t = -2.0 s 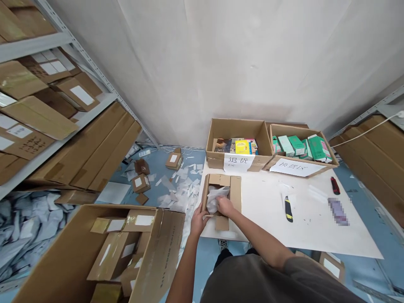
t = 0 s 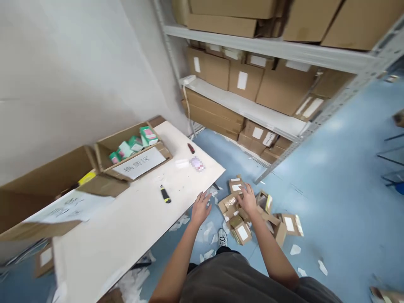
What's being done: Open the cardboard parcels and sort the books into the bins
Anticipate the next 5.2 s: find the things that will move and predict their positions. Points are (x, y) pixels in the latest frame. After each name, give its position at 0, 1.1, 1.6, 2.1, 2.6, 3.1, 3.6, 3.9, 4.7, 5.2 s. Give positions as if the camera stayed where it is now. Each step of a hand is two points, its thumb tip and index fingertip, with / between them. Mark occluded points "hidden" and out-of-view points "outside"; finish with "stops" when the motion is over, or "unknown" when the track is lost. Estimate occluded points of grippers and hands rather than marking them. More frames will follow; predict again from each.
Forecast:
small taped parcel with white label: hidden hidden hidden outside outside outside hidden outside (110, 243) (105, 240)
left hand: (209, 205)/(211, 194) outside outside outside outside outside outside outside (118, 278)/(111, 263) (118, 256)/(115, 244)
right hand: (240, 195)/(238, 187) outside outside outside outside outside outside outside (135, 250)/(129, 229) (131, 247)/(128, 232)

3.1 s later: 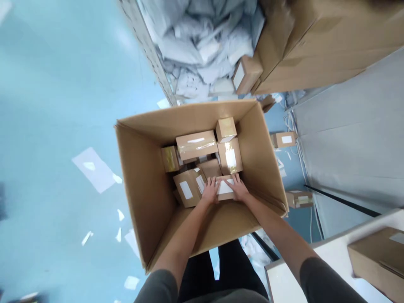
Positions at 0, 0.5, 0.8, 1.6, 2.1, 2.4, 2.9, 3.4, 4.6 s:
small taped parcel with white label: (225, 187) (258, 249) outside outside outside outside outside outside outside
left hand: (218, 204)/(221, 179) (220, 234)/(240, 205) outside/(319, 293) outside outside outside outside outside outside
right hand: (235, 200)/(225, 180) (258, 241)/(256, 211) outside outside outside outside outside outside outside

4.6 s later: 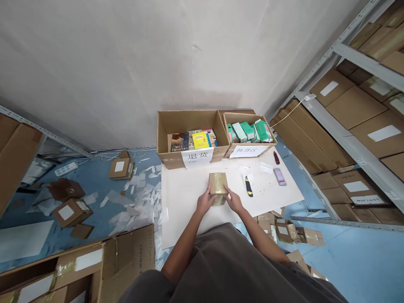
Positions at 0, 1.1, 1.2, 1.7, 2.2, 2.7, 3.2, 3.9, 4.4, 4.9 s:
small taped parcel with white label: (218, 187) (225, 189) (225, 189) (226, 190) (223, 190) (223, 191) (226, 191) (226, 192) (221, 192) (221, 198)
black and yellow utility knife: (248, 187) (246, 183) (247, 183) (227, 183) (223, 186) (226, 190) (242, 207) (242, 190) (234, 181) (242, 201)
left hand: (215, 196)/(210, 183) (223, 199)/(215, 179) (223, 200)/(215, 179) (224, 201)/(216, 180) (223, 201)/(217, 181) (225, 200)/(217, 180) (227, 202)/(220, 181) (226, 201)/(217, 182) (227, 204)/(229, 195) (227, 209)/(228, 198)
right hand: (226, 196)/(225, 184) (246, 190)/(247, 182) (247, 190)/(248, 180) (230, 187)/(226, 177) (224, 196)/(222, 180) (225, 199)/(224, 186) (239, 212)/(235, 205) (236, 194)/(243, 186) (232, 190)/(235, 178) (243, 201)/(242, 202)

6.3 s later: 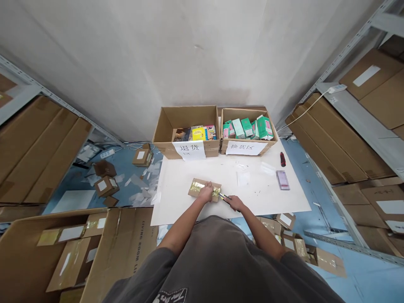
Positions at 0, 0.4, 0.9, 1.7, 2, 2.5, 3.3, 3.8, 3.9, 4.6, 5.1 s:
small taped parcel with white label: (205, 189) (205, 191) (205, 191) (206, 189) (205, 190) (206, 190) (205, 188) (203, 190) (203, 189) (195, 189) (188, 189)
black and yellow utility knife: (225, 199) (229, 203) (227, 201) (225, 203) (221, 201) (224, 200) (225, 194) (217, 188) (214, 182) (215, 190) (211, 196)
left hand: (211, 203)/(214, 191) (209, 203)/(214, 193) (209, 203)/(214, 193) (210, 192)/(210, 180) (210, 190)/(210, 181) (210, 191)/(210, 181) (209, 187)/(208, 180) (203, 188)/(195, 184) (202, 193)/(194, 186) (198, 200)/(200, 196) (194, 200)/(197, 189)
right hand: (224, 198)/(229, 204) (227, 200)/(232, 207) (222, 199)/(228, 205) (225, 201)/(224, 202) (220, 203)/(222, 199) (222, 203)/(226, 200) (224, 196)/(228, 196) (210, 186)/(213, 188) (208, 182)/(212, 183) (208, 193)/(214, 193) (205, 195)/(208, 197)

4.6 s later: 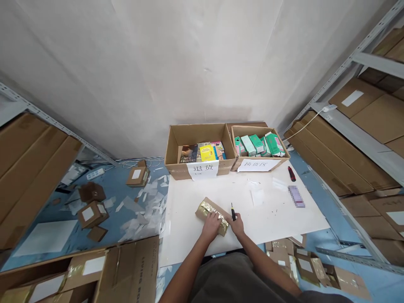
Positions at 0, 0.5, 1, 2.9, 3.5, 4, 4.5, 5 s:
small taped parcel with white label: (213, 215) (205, 215) (205, 216) (208, 217) (222, 222) (220, 217) (210, 212) (214, 208)
black and yellow utility knife: (234, 214) (232, 222) (230, 219) (234, 224) (236, 229) (239, 227) (226, 225) (226, 213)
left hand: (218, 229)/(220, 223) (213, 229)/(215, 215) (214, 228)/(215, 213) (215, 214)/(211, 205) (221, 224)/(211, 211) (214, 222)/(208, 217) unknown
right hand: (226, 218)/(232, 217) (227, 221)/(229, 224) (226, 222)/(233, 222) (229, 222)/(236, 221) (232, 221)/(231, 219) (234, 222)/(233, 218) (224, 222)/(222, 214) (220, 214)/(222, 203)

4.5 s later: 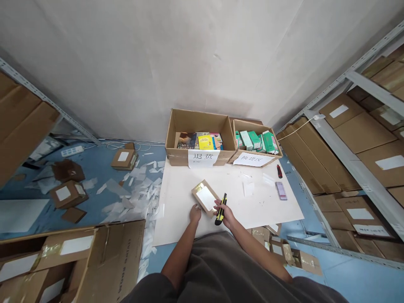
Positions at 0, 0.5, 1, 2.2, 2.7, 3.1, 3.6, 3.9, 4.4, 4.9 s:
black and yellow utility knife: (222, 210) (221, 200) (211, 190) (232, 208) (228, 201) (223, 195) (227, 204) (226, 203) (230, 209) (235, 217)
right hand: (220, 207)/(218, 201) (216, 200)/(218, 191) (209, 192)/(206, 183) (226, 205)/(234, 198) (220, 198)/(227, 190) (218, 196)/(222, 187) (225, 204)/(227, 206) (223, 205)/(228, 206) (225, 208)/(231, 213) (231, 210)/(233, 219)

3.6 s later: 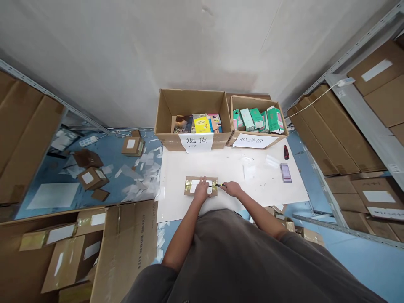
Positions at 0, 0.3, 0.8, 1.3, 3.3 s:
black and yellow utility knife: (223, 187) (222, 186) (225, 191) (229, 199) (221, 194)
left hand: (209, 198)/(209, 189) (209, 198)/(209, 190) (209, 199)/(210, 189) (209, 190)/(209, 181) (210, 188)/(206, 180)
right hand: (221, 187)/(223, 189) (218, 188)/(224, 189) (220, 191)/(226, 195) (225, 193)/(228, 201) (217, 194)/(222, 192)

